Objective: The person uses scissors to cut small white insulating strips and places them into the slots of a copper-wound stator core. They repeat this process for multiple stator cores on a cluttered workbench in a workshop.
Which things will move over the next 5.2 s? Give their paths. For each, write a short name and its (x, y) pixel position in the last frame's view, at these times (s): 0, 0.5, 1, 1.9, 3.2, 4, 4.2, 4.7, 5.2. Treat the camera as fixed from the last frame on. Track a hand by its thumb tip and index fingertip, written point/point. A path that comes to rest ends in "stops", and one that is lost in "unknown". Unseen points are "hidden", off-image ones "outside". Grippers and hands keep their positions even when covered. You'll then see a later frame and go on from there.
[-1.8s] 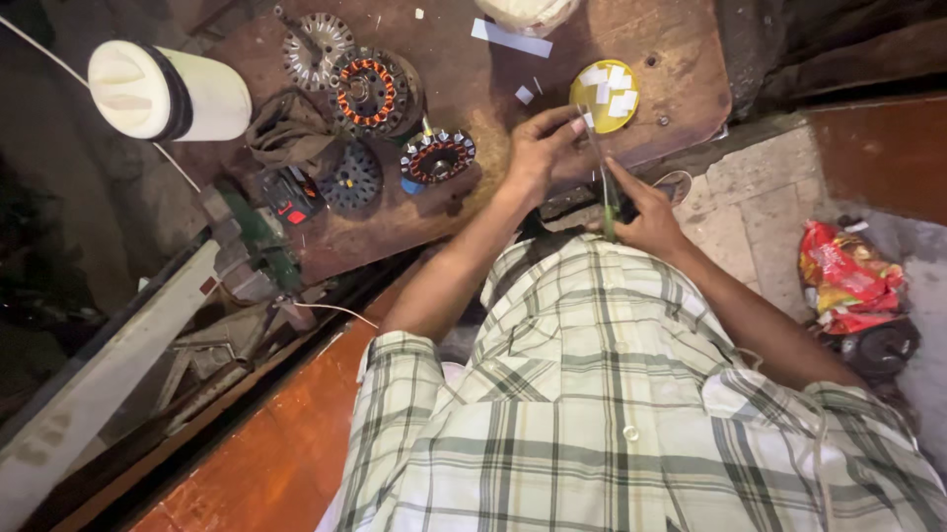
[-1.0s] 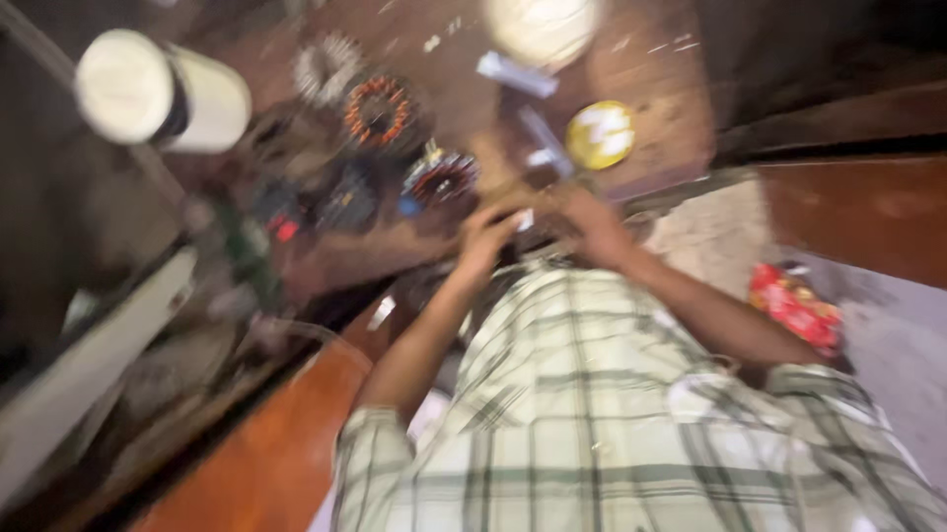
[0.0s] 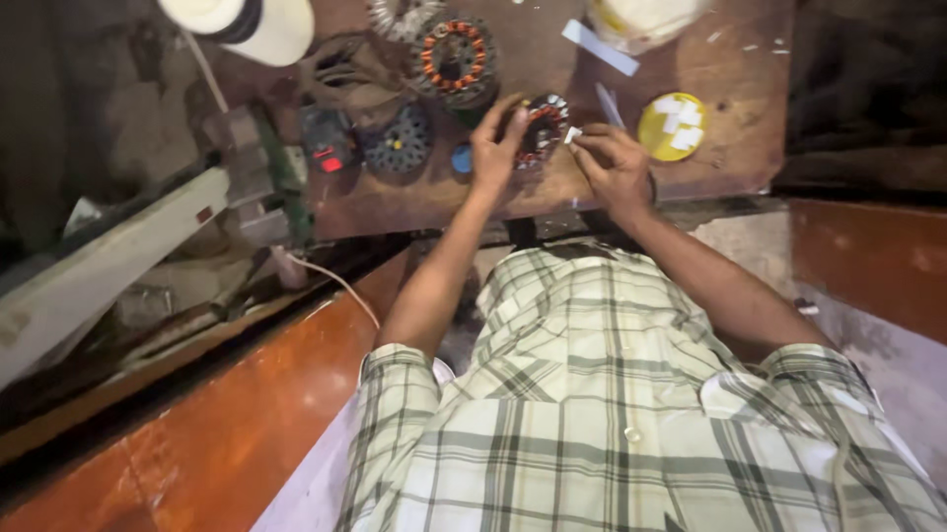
copper-wound stator with white slot strips: (539, 130) (517, 146) (520, 146) (543, 140) (560, 137) (547, 145) (557, 140) (574, 129) (568, 145)
small white insulating strip: (571, 134) (525, 120) hidden hidden hidden hidden hidden hidden hidden
left hand: (522, 116)/(523, 105) (520, 122)/(524, 102) (521, 124)/(527, 104) (507, 132)/(503, 121) (528, 144)/(527, 136) (525, 139)/(533, 124) (522, 139)/(527, 125) (508, 136)/(515, 120) (515, 144)/(512, 126)
right hand: (575, 152)/(577, 141) (534, 121)/(536, 115) (537, 112)/(539, 107) (587, 156)/(593, 152) (543, 145)/(534, 142) (551, 134)/(555, 129) (547, 137)/(551, 123) (530, 145)/(534, 133) (566, 146)/(570, 130)

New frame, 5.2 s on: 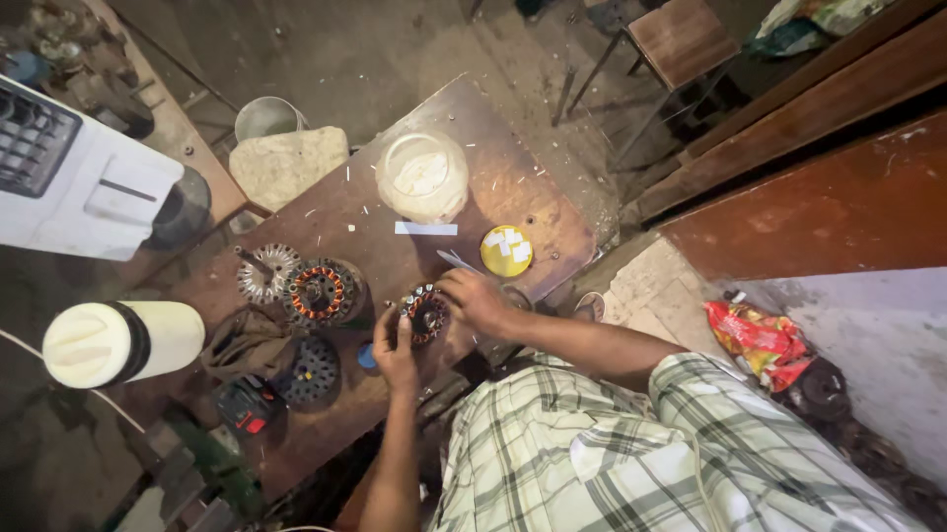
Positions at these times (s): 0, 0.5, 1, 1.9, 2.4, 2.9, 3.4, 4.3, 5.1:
green-handled scissors: (462, 266) (462, 266) (462, 266) (462, 266) (462, 266) (462, 266) (462, 266) (462, 266) (459, 285)
copper-wound stator with white slot strips: (423, 313) (421, 308) (427, 317) (415, 315) (421, 318) (417, 313) (418, 319) (426, 313) (415, 332)
left hand: (403, 319)/(396, 306) (404, 315)/(399, 304) (408, 318)/(403, 309) (429, 319)/(419, 308) (431, 324)/(424, 313) (406, 308)/(409, 295) (413, 302)/(416, 287) (413, 305)/(404, 302) (406, 293)/(404, 281)
right hand: (441, 302)/(437, 289) (480, 319)/(468, 303) (466, 308)/(473, 300) (435, 305)/(429, 299) (436, 312)/(433, 307) (430, 300)/(428, 294) (419, 296)/(420, 291) (510, 242)/(520, 230) (506, 306)/(495, 280)

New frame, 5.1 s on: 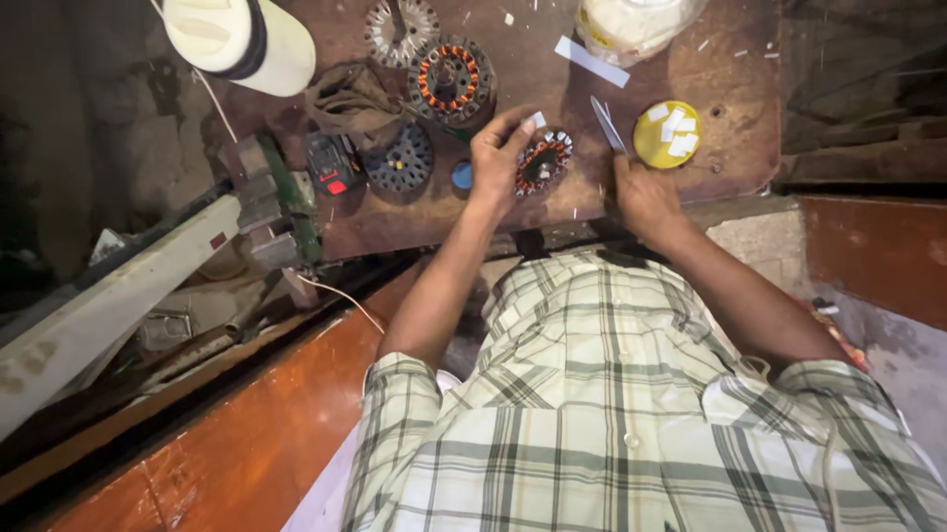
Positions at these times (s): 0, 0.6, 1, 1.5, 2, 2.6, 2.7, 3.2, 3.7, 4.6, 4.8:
green-handled scissors: (616, 142) (573, 192) (567, 187) (622, 113) (622, 113) (622, 113) (622, 113) (622, 113) (622, 113) (623, 132) (625, 138)
copper-wound stator with white slot strips: (543, 161) (543, 161) (543, 161) (543, 161) (543, 161) (549, 154) (547, 155) (555, 149) (573, 148) (568, 172) (568, 172)
small white insulating strip: (537, 120) (545, 128) (551, 135) (558, 149) (560, 148) (551, 152) hidden hidden hidden hidden hidden
left hand: (534, 126)/(535, 111) (539, 133)/(539, 121) (542, 141)/(545, 132) (552, 157)/(558, 147) (556, 156)/(561, 143) (535, 141)/(546, 129) (536, 143)/(548, 131) (541, 139)/(553, 130) (558, 142)/(551, 129) (589, 141)/(591, 132) (580, 139)/(585, 130)
right hand: (618, 195)/(623, 160) (573, 233)/(578, 163) (566, 225)/(567, 153) (567, 172)/(564, 147) (568, 149)/(564, 140) (557, 154)/(561, 149) (560, 147)/(562, 142) (564, 144)/(567, 133) (686, 119)/(691, 104) (605, 162)/(605, 164) (614, 179)/(628, 165)

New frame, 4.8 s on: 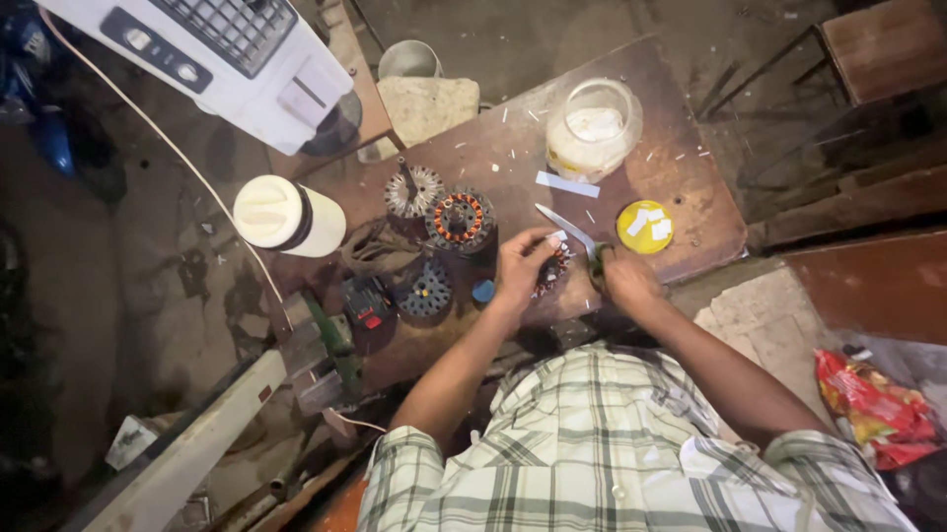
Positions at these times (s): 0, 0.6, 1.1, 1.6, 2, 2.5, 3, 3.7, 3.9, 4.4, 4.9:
green-handled scissors: (587, 244) (578, 271) (569, 271) (584, 247) (563, 227) stops
copper-wound stator with white slot strips: (552, 267) (552, 267) (552, 267) (552, 267) (552, 267) (552, 267) (533, 264) (529, 263) (532, 263) (546, 257) (542, 246)
small white insulating strip: (556, 238) (550, 238) (559, 239) (560, 249) (562, 260) (567, 255) (556, 244) hidden hidden hidden hidden
left hand: (556, 249)/(559, 241) (548, 242)/(548, 232) (551, 247)/(553, 239) (558, 252)/(556, 248) (560, 266)/(559, 259) (565, 264)/(562, 251) (532, 255)/(532, 239) (531, 253)/(536, 239) (530, 254)/(536, 241) (533, 252)/(528, 240) (539, 253)/(527, 236)
right hand: (598, 277)/(608, 263) (583, 306)/(584, 259) (572, 317)/(572, 251) (592, 288)/(589, 247) (572, 264)/(564, 258) (576, 254)/(574, 252) (563, 253)/(563, 248) (542, 252)/(546, 248) (543, 248)/(546, 243) (594, 223)/(599, 213) (634, 213)/(641, 207)

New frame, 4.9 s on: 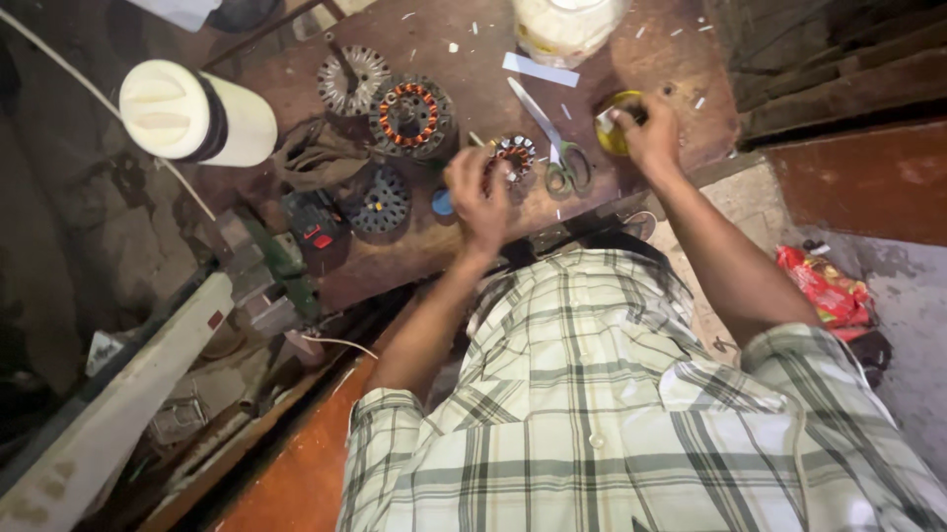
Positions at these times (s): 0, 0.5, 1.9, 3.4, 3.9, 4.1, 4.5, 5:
green-handled scissors: (555, 140) (551, 142) (474, 145) stops
copper-wound stator with white slot strips: (511, 160) (476, 188) (476, 188) (471, 174) (454, 181) (444, 177) (453, 179) (469, 214)
small white insulating strip: (607, 117) (506, 175) (534, 199) (489, 189) hidden hidden hidden hidden
left hand: (507, 166)/(492, 146) (504, 184)/(504, 173) (534, 204)/(532, 190) (450, 172)/(442, 157) (465, 172)/(466, 149) (459, 169)/(463, 144) (461, 162)/(464, 145) (465, 168)/(468, 170)
right hand: (613, 111)/(622, 103) (564, 181)/(574, 148) (548, 207)/(537, 194) (496, 194)/(498, 185) (471, 156)/(473, 152) (464, 168)/(462, 156) (460, 161)/(463, 128) (488, 225)/(483, 200)

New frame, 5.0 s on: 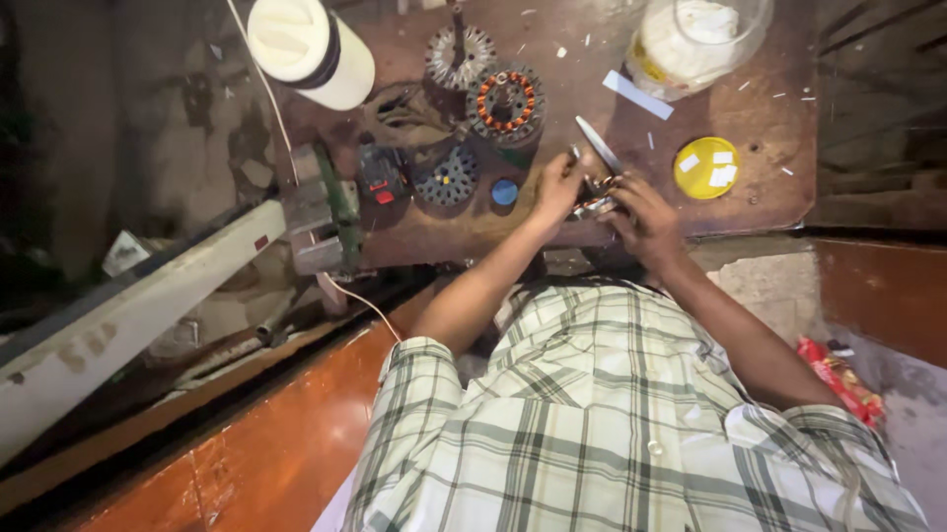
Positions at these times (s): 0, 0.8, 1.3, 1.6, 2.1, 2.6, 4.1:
copper-wound stator with white slot strips: (596, 202) (539, 67) (560, 73) stops
copper-wound stator core: (506, 102) (506, 102) (506, 102) (506, 102) (546, 137) (573, 197) (567, 185)
clear plastic jar: (695, 44) (695, 44) (796, 34) (864, 20) (864, 20) (864, 20) hidden
small white insulating strip: (688, 163) (688, 163) (688, 163) (688, 163) (688, 163) (688, 163) (595, 204)
left hand: (589, 165)/(587, 169) (670, 74)/(664, 6) (765, 35)/outside (551, 101)/(482, 82) (516, 97)/(527, 105) (551, 155)/(561, 168) (596, 211)/(597, 200)
right hand: (607, 219)/(613, 192) (702, 237)/(710, 225) (705, 244)/(711, 232) (704, 243)/(706, 231) (683, 234)/(687, 222) (703, 204)/(709, 191) (665, 194)/(671, 162)

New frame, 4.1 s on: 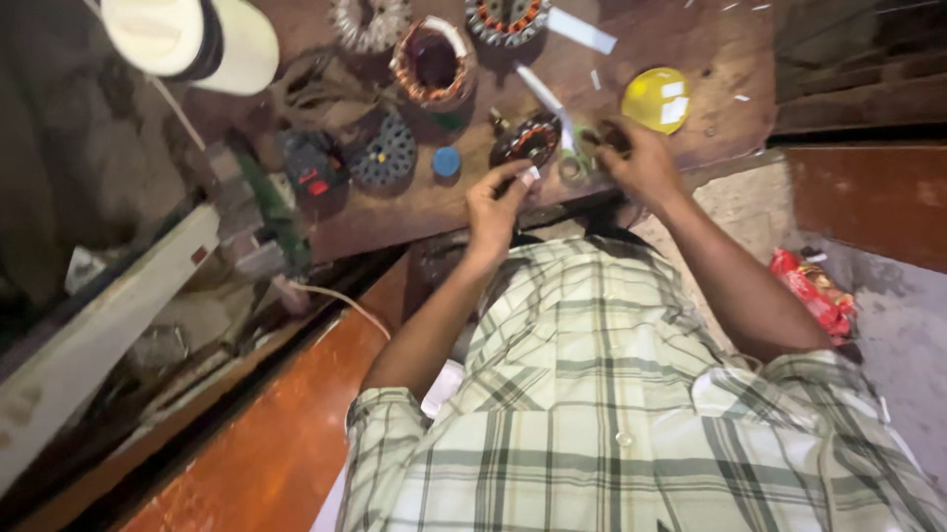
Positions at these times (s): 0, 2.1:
yellow jar lid: (656, 100) (593, 243)
small white insulating strip: (530, 174) (492, 239)
left hand: (534, 180)/(534, 166) (483, 288)/(518, 245)
right hand: (608, 149)/(612, 113) (617, 291)/(557, 252)

